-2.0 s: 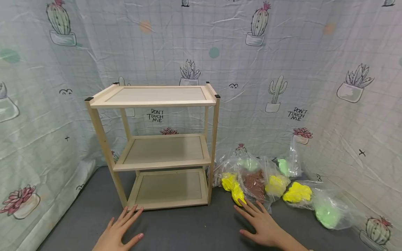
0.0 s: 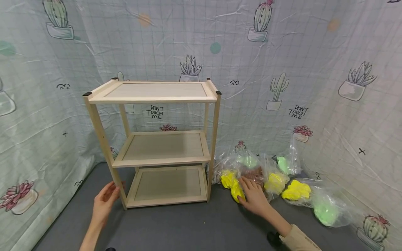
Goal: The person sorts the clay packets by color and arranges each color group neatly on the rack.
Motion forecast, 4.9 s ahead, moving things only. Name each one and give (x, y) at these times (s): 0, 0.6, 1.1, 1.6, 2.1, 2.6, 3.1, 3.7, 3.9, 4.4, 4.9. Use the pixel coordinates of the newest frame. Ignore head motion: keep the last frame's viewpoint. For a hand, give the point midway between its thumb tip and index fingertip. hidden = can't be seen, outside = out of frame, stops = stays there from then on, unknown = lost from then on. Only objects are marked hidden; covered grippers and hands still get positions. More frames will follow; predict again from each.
bag of yellow clay: (232, 186) (232, 186) (230, 185) (231, 188) (230, 188) (232, 187) (238, 183) (249, 162) (253, 156) (256, 133) (250, 98)
right hand: (237, 188) (231, 190) (231, 193) (231, 197) (231, 199) (233, 198) (239, 191) (252, 170) (256, 165) (259, 144) (255, 110)

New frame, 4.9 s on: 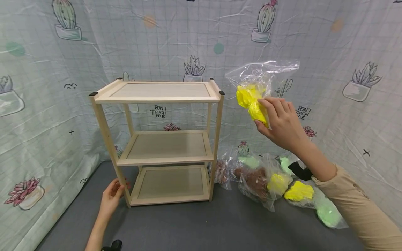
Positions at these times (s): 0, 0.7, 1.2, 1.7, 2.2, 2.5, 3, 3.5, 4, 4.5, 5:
bag of yellow clay: (252, 98) (213, 80) (199, 85) (201, 86) (194, 85) (186, 85) (169, 83) (150, 81) (135, 82) (128, 82) (127, 82)
right hand: (257, 110) (218, 88) (201, 90) (204, 101) (197, 103) (185, 104) (162, 104) (143, 102) (129, 102) (131, 103) (132, 105)

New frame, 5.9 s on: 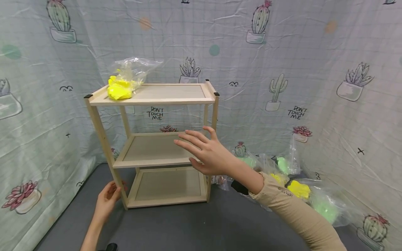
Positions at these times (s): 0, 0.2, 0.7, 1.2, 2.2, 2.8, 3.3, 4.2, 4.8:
bag of yellow clay: (277, 178) (277, 178) (277, 178) (277, 178) (277, 178) (267, 181) (269, 183) (271, 180) (269, 174)
right hand: (180, 151) (190, 158) (216, 172) (243, 183) (275, 181) (270, 183) (269, 183) (274, 182) (273, 174)

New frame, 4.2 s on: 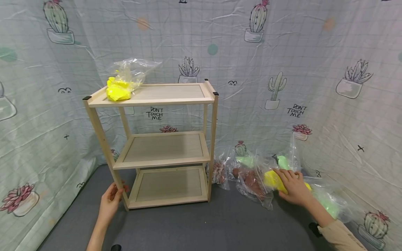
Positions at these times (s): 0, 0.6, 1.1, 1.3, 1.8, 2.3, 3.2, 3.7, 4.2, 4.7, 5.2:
bag of yellow clay: (274, 180) (272, 173) (265, 158) (265, 152) (265, 129) (251, 99) (200, 78) (183, 84) (184, 88) stops
right hand: (275, 181) (274, 173) (269, 159) (269, 153) (269, 130) (256, 101) (203, 77) (182, 80) (187, 87) (206, 92) (202, 101)

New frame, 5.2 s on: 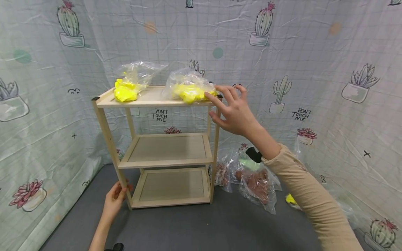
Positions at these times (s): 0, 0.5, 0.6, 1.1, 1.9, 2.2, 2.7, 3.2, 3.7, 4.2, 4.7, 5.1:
bag of yellow clay: (192, 91) (178, 90) (175, 89) (163, 88) stops
bag of yellow clay: (291, 200) (291, 200) (291, 200) (291, 200) (291, 200) (291, 200) (291, 200) (291, 200) (291, 200) (291, 200) (300, 196) (299, 196)
right hand: (206, 103) (188, 106) (184, 106) (174, 108) (184, 110) (197, 116) (234, 139) (276, 161) (298, 172) (303, 178) (302, 185) (299, 189)

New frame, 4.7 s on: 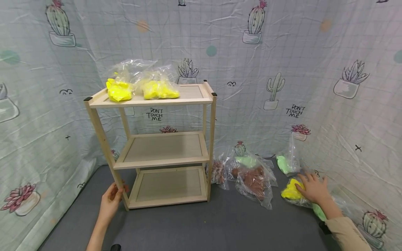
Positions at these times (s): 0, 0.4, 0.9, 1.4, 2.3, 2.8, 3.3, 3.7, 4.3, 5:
bag of yellow clay: (293, 191) (293, 191) (293, 191) (295, 191) (286, 185) (276, 181) (269, 173) (259, 168) (258, 143) (251, 105)
right hand: (296, 181) (294, 184) (293, 188) (292, 186) (277, 181) (273, 176) (271, 169) (263, 163) (262, 142) (260, 107)

